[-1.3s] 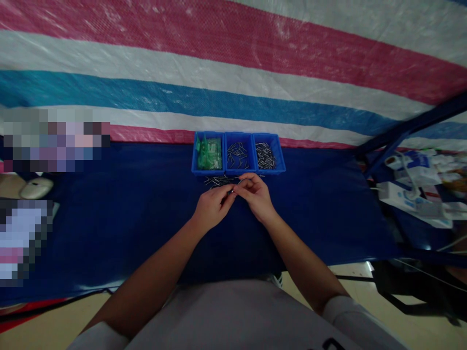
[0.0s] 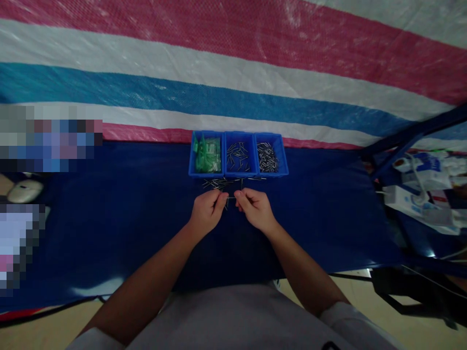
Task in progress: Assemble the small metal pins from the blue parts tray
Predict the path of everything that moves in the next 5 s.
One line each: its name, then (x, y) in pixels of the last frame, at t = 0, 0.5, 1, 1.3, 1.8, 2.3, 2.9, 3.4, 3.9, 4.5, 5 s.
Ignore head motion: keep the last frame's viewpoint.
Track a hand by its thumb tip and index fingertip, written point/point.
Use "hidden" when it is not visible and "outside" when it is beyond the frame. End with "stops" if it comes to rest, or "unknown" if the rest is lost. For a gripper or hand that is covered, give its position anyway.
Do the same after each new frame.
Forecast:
left hand: (226, 195)/(222, 207) (228, 198)/(229, 203) (228, 196)/(229, 200) (225, 195)/(223, 207) (225, 196)/(224, 207) (225, 196)/(227, 197) (227, 197)/(227, 203) (230, 200)/(231, 200) (231, 201)/(231, 200) (229, 202)/(224, 216) (228, 199)/(228, 206)

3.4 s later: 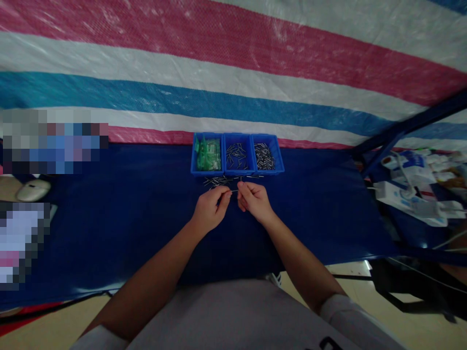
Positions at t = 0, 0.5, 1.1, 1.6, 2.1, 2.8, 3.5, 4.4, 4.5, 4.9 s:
small metal pin: (234, 191) (234, 192) (232, 195) (233, 193) (232, 193) (233, 194) (234, 192) (234, 191) (234, 189) (250, 169)
left hand: (230, 194)/(232, 195) (231, 196)/(231, 195) (229, 196)/(224, 210) (228, 194)/(228, 201) (228, 192)/(224, 204) (229, 193)/(228, 202) (229, 194)/(230, 199) (227, 192)/(229, 195) (225, 191)/(229, 191) (224, 189)/(228, 188)
right hand: (239, 182)/(239, 198) (239, 182)/(239, 198) (235, 185)/(238, 201) (236, 183)/(239, 200) (235, 186)/(236, 201) (235, 185)/(237, 200) (238, 182)/(240, 199) (239, 182)/(240, 198) (241, 179)/(241, 195) (255, 166)/(250, 179)

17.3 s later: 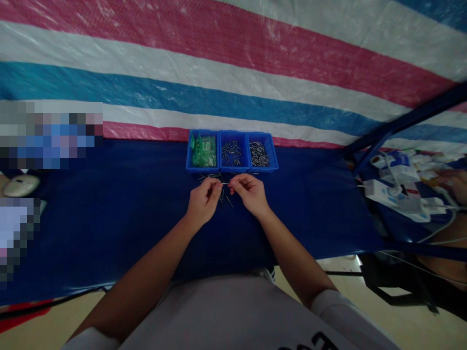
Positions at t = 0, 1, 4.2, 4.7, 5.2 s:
right hand: (231, 181)/(232, 182) (231, 182)/(231, 182) (232, 217)/(227, 208) (229, 191)/(225, 191) (229, 186)/(224, 187)

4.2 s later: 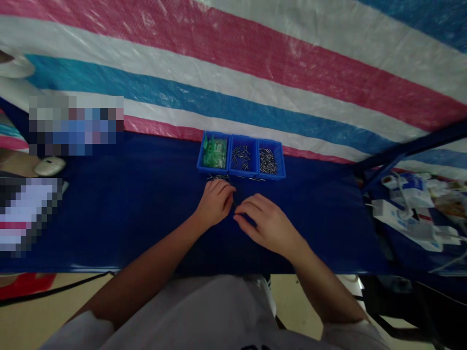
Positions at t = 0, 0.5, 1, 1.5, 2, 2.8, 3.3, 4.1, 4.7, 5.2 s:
left hand: (231, 195)/(236, 193) (220, 186)/(227, 187) (221, 188)/(228, 189) (222, 188)/(229, 191) (223, 189)/(230, 190) (230, 190)/(233, 189) (227, 187)/(229, 190) (225, 185)/(227, 184) stops
right hand: (236, 219)/(232, 211) (235, 194)/(231, 194) (235, 189)/(230, 190) (233, 194)/(229, 191) (237, 194)/(230, 191) (239, 182)/(242, 182) (234, 184)/(235, 182) stops

